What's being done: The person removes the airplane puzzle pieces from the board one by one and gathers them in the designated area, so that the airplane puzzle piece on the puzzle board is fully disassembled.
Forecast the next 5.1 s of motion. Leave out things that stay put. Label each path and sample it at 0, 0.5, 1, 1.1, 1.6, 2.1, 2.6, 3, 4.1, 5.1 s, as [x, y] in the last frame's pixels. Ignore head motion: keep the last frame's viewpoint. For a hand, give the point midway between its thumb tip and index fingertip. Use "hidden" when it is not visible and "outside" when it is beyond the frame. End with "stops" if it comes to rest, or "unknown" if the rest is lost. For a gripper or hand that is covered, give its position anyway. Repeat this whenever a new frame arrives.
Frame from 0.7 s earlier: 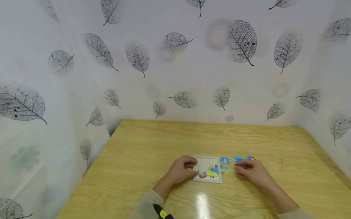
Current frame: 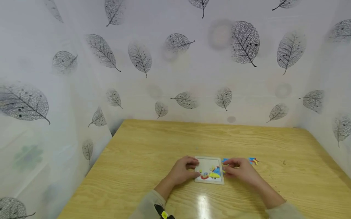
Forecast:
blue edge puzzle piece with yellow tab: [216, 170] [216, 170] [216, 169] [216, 170] [216, 169] [216, 170] [222, 167] [230, 166] [258, 165] [260, 169]
right hand: [223, 167] [218, 169] [217, 169] [218, 169] [220, 168] [219, 168] [224, 165] [234, 164] [262, 163] [263, 168]

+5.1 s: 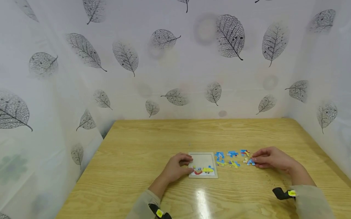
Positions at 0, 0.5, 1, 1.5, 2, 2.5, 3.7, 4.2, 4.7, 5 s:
right hand: [253, 159] [251, 156] [238, 160] [229, 164] [216, 163] [204, 165] [195, 167] [193, 168] [195, 168] [197, 164]

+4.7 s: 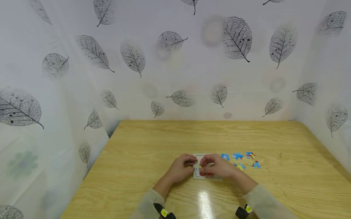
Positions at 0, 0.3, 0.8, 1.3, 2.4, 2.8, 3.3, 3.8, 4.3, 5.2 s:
white corner puzzle piece with red airplane nose: [200, 172] [203, 171] [209, 170] [219, 172] [226, 176] stops
right hand: [200, 169] [202, 165] [211, 167] [221, 170] [227, 174] [225, 173] [216, 169] [208, 170] [209, 171] [216, 173]

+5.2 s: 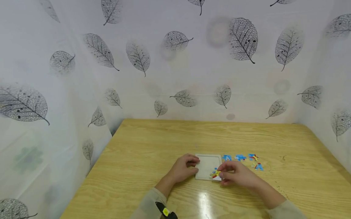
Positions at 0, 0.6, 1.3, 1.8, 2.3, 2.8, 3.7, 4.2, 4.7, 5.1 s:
white edge puzzle piece with yellow body and red stripe: [216, 175] [230, 177] [242, 180] stops
right hand: [219, 174] [230, 175] [243, 178] [245, 176] [245, 176] [242, 174] [219, 170] [214, 172] [215, 173] [219, 171]

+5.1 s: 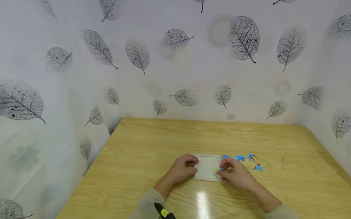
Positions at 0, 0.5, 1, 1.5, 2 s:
white corner puzzle piece with yellow wing: [220, 172] [225, 170] [238, 170] [252, 173] [258, 178]
right hand: [218, 171] [225, 168] [239, 169] [253, 172] [258, 176]

